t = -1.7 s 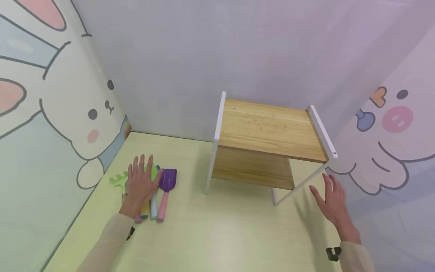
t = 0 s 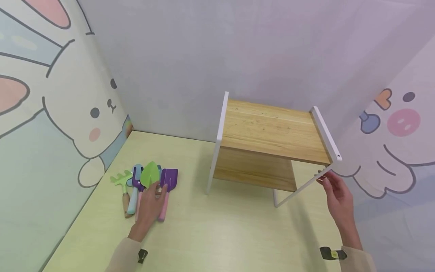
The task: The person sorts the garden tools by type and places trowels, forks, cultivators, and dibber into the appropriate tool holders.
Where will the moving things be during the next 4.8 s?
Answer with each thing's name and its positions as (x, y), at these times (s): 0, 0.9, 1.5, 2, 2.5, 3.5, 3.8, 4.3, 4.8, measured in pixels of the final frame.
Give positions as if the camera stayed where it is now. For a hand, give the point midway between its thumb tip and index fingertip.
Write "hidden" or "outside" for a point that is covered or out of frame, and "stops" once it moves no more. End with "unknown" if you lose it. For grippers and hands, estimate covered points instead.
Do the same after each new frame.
purple shovel with pink handle: (168, 190) (169, 192) (172, 194) (174, 194) (177, 194) (185, 194) (188, 194) (196, 195) (206, 194)
left hand: (160, 185) (168, 199) (169, 201) (172, 202) (176, 204) (184, 207) (186, 208) (193, 210) (204, 210)
right hand: (328, 178) (320, 180) (316, 182) stops

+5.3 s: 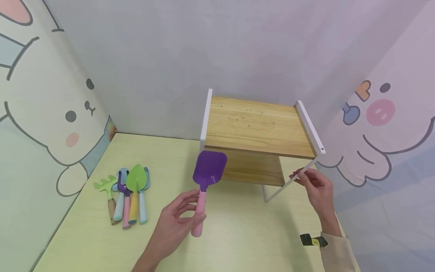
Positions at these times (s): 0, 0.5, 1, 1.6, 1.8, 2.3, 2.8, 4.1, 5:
purple shovel with pink handle: (203, 190) (216, 181) (228, 167) (240, 155) (244, 150) (251, 138) (262, 130) (270, 127) (277, 124)
left hand: (203, 206) (214, 197) (226, 185) (239, 172) (244, 167) (253, 154) (265, 143) (278, 135) (282, 135)

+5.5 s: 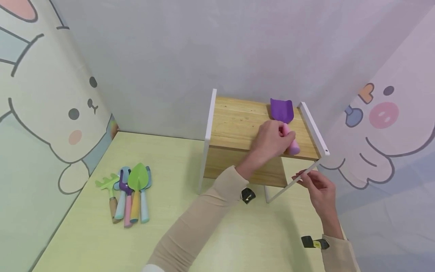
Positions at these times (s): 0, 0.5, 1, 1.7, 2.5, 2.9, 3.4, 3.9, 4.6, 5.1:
left hand: (293, 137) (294, 128) (291, 129) (284, 146) (265, 164) (254, 172) (242, 178) (228, 183) (211, 190) (197, 195)

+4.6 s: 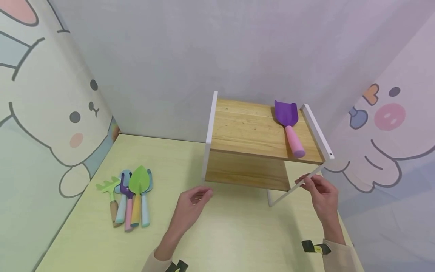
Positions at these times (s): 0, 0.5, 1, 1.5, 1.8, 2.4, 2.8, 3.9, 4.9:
left hand: (212, 194) (198, 198) (184, 201) (173, 203) (165, 205) (150, 208) (144, 209) (144, 211) (152, 211)

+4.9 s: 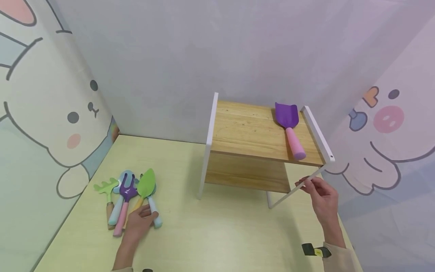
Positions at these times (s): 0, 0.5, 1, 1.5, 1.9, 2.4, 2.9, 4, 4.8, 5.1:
light blue garden fork: (151, 199) (151, 195) (149, 194) (153, 197) (152, 200) (148, 196) (146, 193) (149, 196) (156, 191) (155, 190)
purple cultivator with pink handle: (126, 202) (128, 201) (128, 201) (129, 202) (131, 204) hidden hidden hidden (144, 203) (144, 203)
left hand: (151, 212) (148, 207) (146, 206) (151, 209) (144, 206) (141, 204) (137, 202) (139, 205) (148, 203) (153, 205)

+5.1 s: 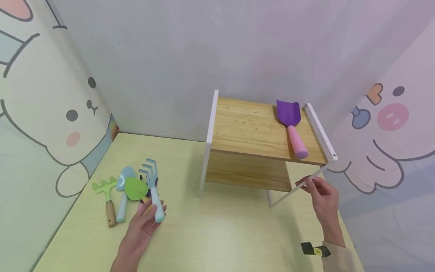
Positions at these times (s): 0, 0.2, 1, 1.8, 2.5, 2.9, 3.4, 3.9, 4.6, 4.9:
light blue garden fork: (154, 190) (156, 190) (166, 198) (187, 210) (207, 212) (215, 207) (223, 199) (231, 189) (238, 177) (243, 172)
left hand: (152, 205) (155, 207) (168, 219) (185, 232) (202, 233) (211, 229) (221, 220) (231, 209) (240, 192) (245, 186)

